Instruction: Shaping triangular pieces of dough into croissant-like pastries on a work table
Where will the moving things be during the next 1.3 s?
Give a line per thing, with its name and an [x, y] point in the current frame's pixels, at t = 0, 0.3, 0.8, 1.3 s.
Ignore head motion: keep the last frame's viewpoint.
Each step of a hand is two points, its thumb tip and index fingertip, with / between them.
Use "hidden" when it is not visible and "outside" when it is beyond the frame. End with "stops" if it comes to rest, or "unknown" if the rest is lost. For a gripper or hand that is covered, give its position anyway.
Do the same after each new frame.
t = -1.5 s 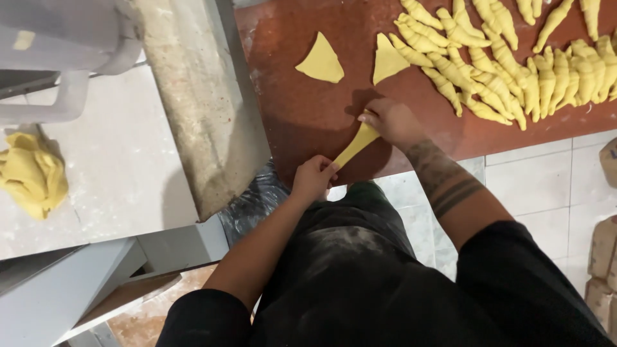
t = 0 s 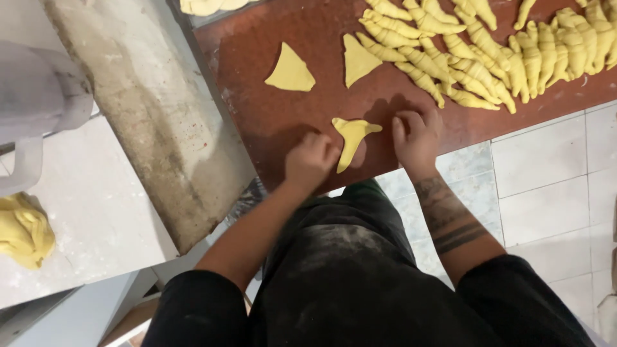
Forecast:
yellow dough triangle: [352, 136] [351, 136] [337, 154] [349, 144]
left hand: [336, 149]/[328, 143] [344, 164]/[339, 163] [336, 180]/[336, 178] [342, 176]/[341, 171]
right hand: [395, 118]/[399, 114] [345, 93]/[359, 75] [312, 134]/[335, 93] [361, 138]/[361, 128]

